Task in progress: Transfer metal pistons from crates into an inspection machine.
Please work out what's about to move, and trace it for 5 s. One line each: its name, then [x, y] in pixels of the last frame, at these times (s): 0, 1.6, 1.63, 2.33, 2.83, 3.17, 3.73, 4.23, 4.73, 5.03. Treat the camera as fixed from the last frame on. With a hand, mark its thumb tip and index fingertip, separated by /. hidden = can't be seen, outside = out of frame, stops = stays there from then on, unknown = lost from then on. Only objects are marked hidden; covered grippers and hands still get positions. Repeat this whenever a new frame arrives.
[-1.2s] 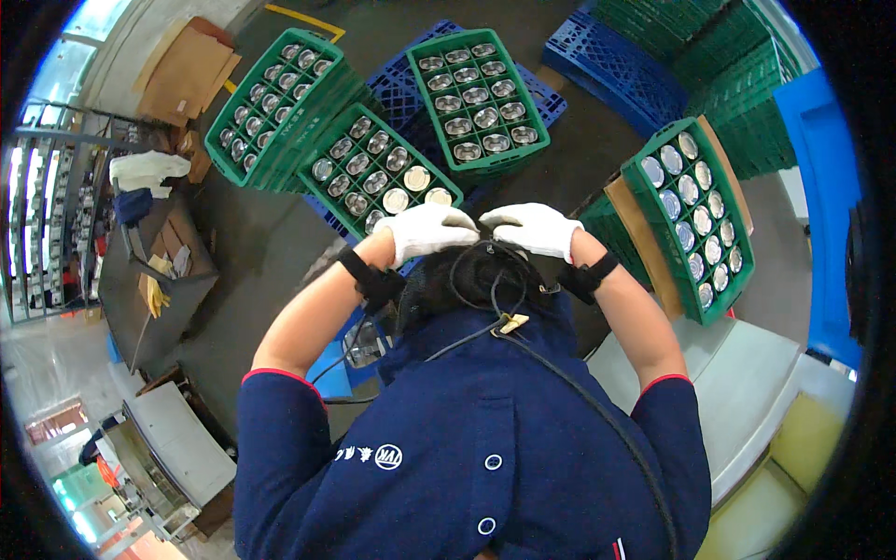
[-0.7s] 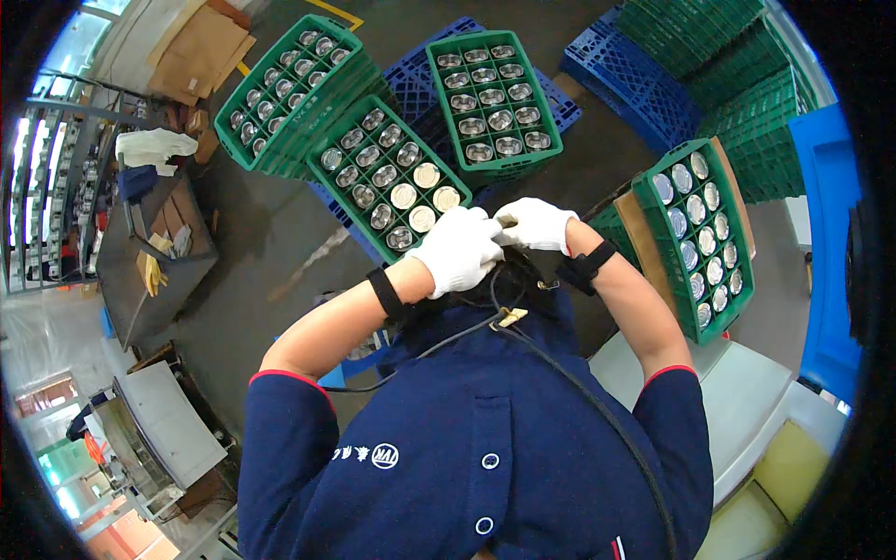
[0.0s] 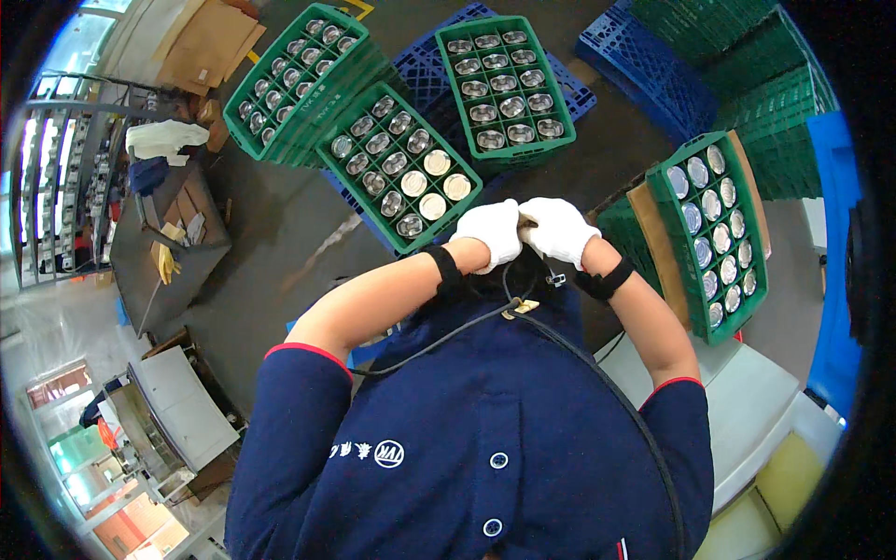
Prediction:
left hand: [519, 236]/[510, 221] [510, 244]/[514, 239] [510, 244]/[515, 239] [425, 197]/[436, 191] [376, 280]/[373, 278] [401, 268]/[399, 267] [383, 266]/[385, 265] [417, 225]/[418, 226] [407, 310]/[405, 311] [394, 347]/[396, 353]
right hand: [519, 230]/[517, 227] [569, 286]/[568, 284] [570, 285]/[569, 283] [582, 218]/[581, 192] [526, 240]/[528, 234] [503, 246]/[505, 240] [556, 378]/[561, 379] [554, 380]/[556, 380] [602, 358]/[605, 355] [586, 289]/[591, 283]

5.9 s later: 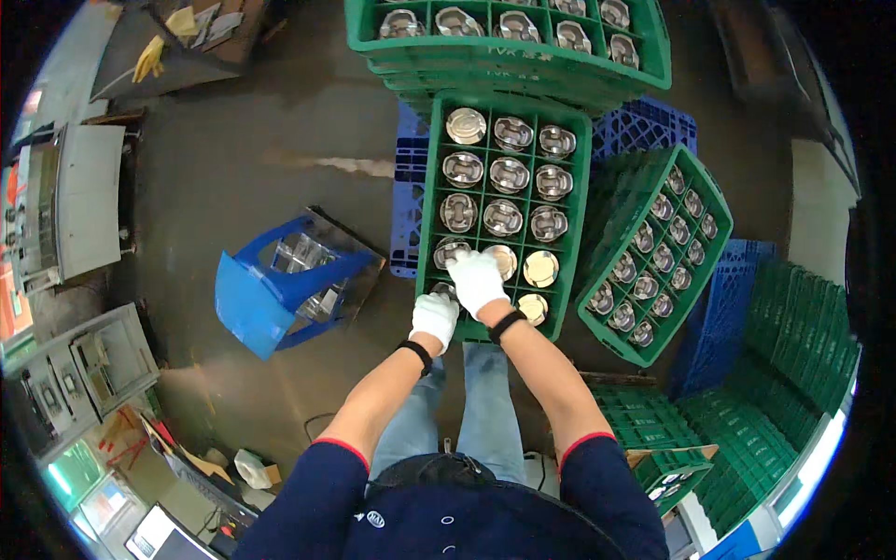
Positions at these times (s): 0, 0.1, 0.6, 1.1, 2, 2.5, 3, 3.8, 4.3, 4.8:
silver metal piston: [442, 294] [447, 293] [446, 301] [488, 293] [488, 293] [488, 293] [488, 293] [482, 303] [385, 359] [479, 408]
silver metal piston: [451, 255] [455, 254] [502, 288] [523, 293] [523, 293] [523, 293] [523, 293] [525, 294] [549, 405] [562, 500]
silver metal piston: [458, 211] [458, 211] [458, 211] [458, 211] [476, 240] [474, 248] [475, 253] [470, 261] [369, 314] [493, 382]
silver metal piston: [547, 223] [547, 223] [547, 223] [547, 223] [528, 245] [529, 250] [529, 250] [534, 257] [536, 257] [524, 553]
left hand: [447, 311]/[444, 310] [447, 312]/[445, 310] [450, 323]/[455, 319] [467, 275]/[470, 272] [482, 261]/[483, 255] [476, 301]/[487, 280] [482, 286]/[484, 283] [476, 297]/[474, 293] [380, 337]/[379, 319] [422, 263]/[429, 260]
right hand: [460, 276]/[460, 273] [457, 271]/[457, 270] [496, 308]/[493, 299] [541, 276]/[538, 266] [523, 261]/[526, 259] [548, 183]/[546, 179] [505, 213]/[508, 209] [544, 262]/[540, 245] [519, 284]/[520, 276] [571, 505]/[578, 503]

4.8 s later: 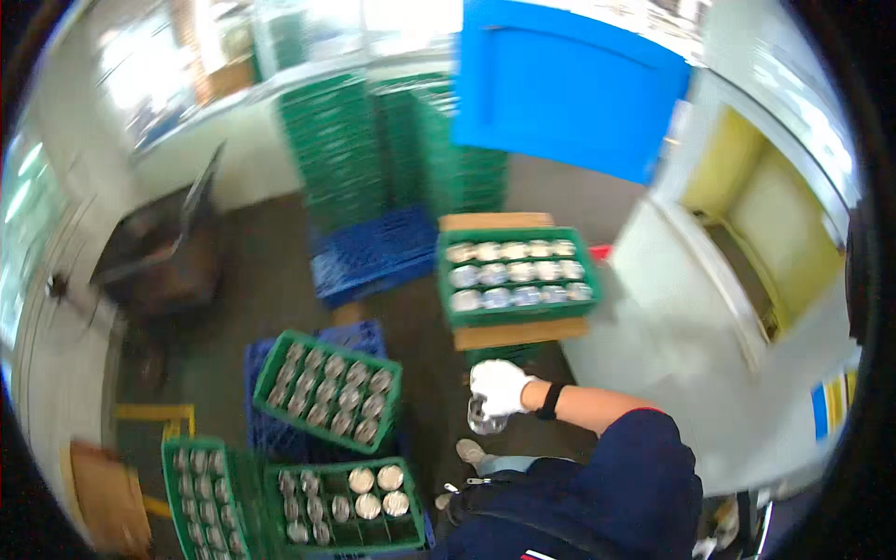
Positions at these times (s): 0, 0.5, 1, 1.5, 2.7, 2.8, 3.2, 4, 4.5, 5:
silver metal piston: [419, 518] [406, 454] [709, 224] [709, 237] [692, 253] [686, 248] [714, 210] hidden hidden hidden
silver metal piston: [484, 416] [738, 230] [725, 269] [727, 278] [709, 246] [701, 237] [703, 234] hidden hidden hidden
silver metal piston: [395, 518] [380, 430] [714, 187] hidden [706, 240] [699, 233] [719, 205] hidden hidden hidden
silver metal piston: [578, 383] [758, 214] [732, 256] hidden [720, 232] [713, 222] [716, 224] hidden hidden hidden
left hand: [374, 548]/[375, 543] [376, 436]/[363, 424] [702, 213]/[705, 202] [710, 223]/[709, 224] [695, 241]/[695, 244] [688, 235]/[688, 238] [702, 205]/[708, 206] [348, 494]/[342, 486] [415, 528]/[413, 525] [361, 500]/[355, 499]
right hand: [486, 405]/[488, 394] [746, 221]/[746, 219] [733, 256]/[734, 254] [729, 262]/[730, 258] [715, 233]/[719, 233] [709, 227]/[711, 227] [715, 231]/[712, 225] [621, 216]/[604, 205] [388, 448]/[386, 449] [319, 472]/[320, 470]

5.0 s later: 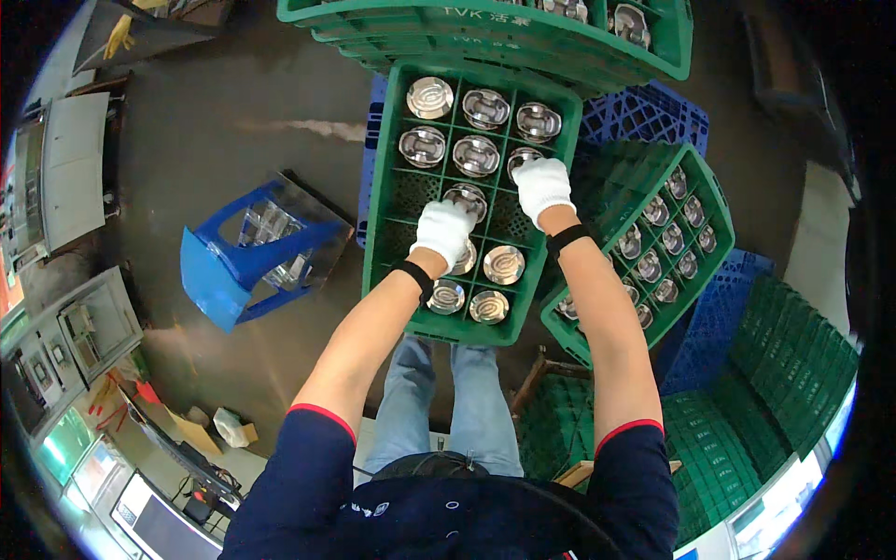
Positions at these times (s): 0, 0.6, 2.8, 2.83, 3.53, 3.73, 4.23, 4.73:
green crate of pistons: [644, 252] [644, 252] [644, 252] [644, 252] [644, 252] [644, 252] [640, 265] [655, 273]
silver metal piston: [465, 204] [380, 306] hidden hidden hidden hidden hidden hidden
silver metal piston: [526, 165] [525, 404] hidden hidden hidden hidden hidden hidden
left hand: [463, 229]/[467, 217] [387, 309]/[397, 299] [540, 416]/[548, 397] [543, 411]/[551, 392] [541, 328]/[542, 312] [526, 330]/[526, 313] [554, 271]/[542, 239] [573, 322]/[559, 318]
right hand: [531, 179]/[531, 179] [516, 408]/[515, 400] outside outside [594, 405]/[583, 393] [569, 341]/[539, 337] [553, 325]/[544, 323] [596, 352]/[591, 351]

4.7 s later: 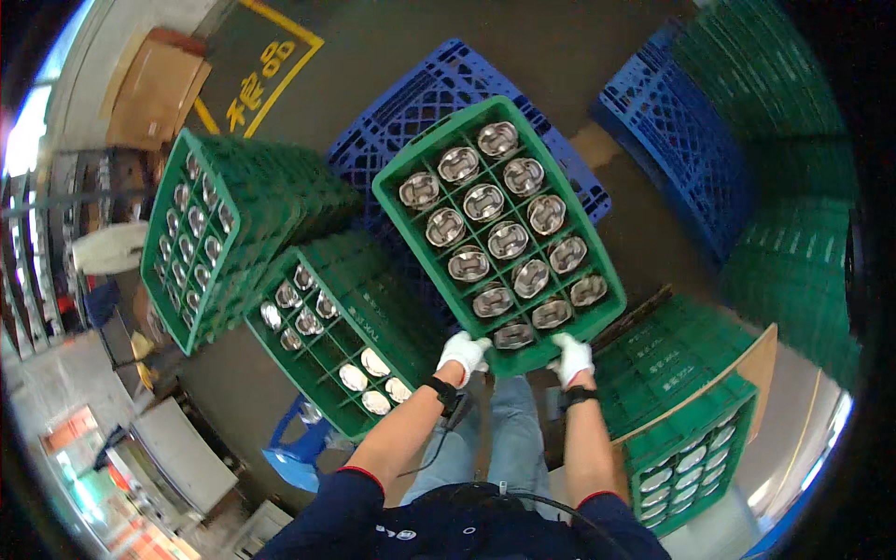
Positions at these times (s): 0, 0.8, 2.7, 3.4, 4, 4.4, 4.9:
green crate of pistons: [501, 238] [533, 236] outside outside outside outside outside
silver metal piston: [514, 336] [514, 336] [514, 336] [514, 336] [514, 336] [519, 367] [527, 434]
left hand: [489, 339]/[482, 343] [400, 189]/[398, 167] [226, 389]/[229, 348] [273, 362]/[332, 297] [279, 451]/[335, 417] [284, 493]/[328, 473] [265, 476]/[306, 428]
right hand: [556, 336]/[555, 337] [589, 311]/[595, 309] outside/[650, 544] outside outside outside outside

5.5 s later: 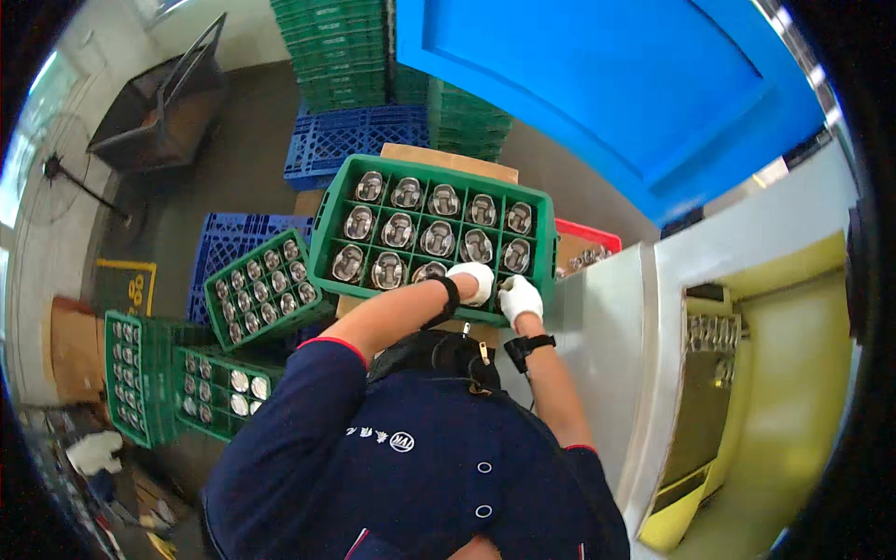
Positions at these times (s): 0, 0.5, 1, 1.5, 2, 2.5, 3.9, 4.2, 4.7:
silver metal piston: [510, 287] [509, 284] [507, 287] [507, 287] [505, 277] [509, 281] [686, 361] [688, 358] [710, 360]
silver metal piston: [473, 287] [461, 276] [460, 273] [460, 273] [461, 267] [471, 272] [581, 301] [683, 371] [674, 374]
silver metal piston: [517, 255] [517, 255] [521, 257] [519, 251] [534, 249] [542, 260] [713, 361] [715, 360] hidden
silver metal piston: [438, 238] [438, 238] [439, 240] [441, 239] [442, 225] [486, 253] [623, 259] [738, 365] [715, 376]
left hand: [479, 293]/[478, 292] [474, 276]/[474, 274] [440, 236]/[439, 238] [454, 240]/[452, 236] [454, 254]/[446, 247] [467, 264]/[456, 250] [575, 275]/[593, 274] [701, 359]/[709, 367] [694, 374]/[693, 378]
right hand: [500, 290]/[506, 287] [505, 281]/[511, 277] [521, 248]/[525, 246] [511, 251]/[518, 246] [516, 269]/[528, 265] [514, 271]/[529, 263] [696, 366]/[699, 362] [696, 362]/[700, 356] [723, 368]/[725, 359]

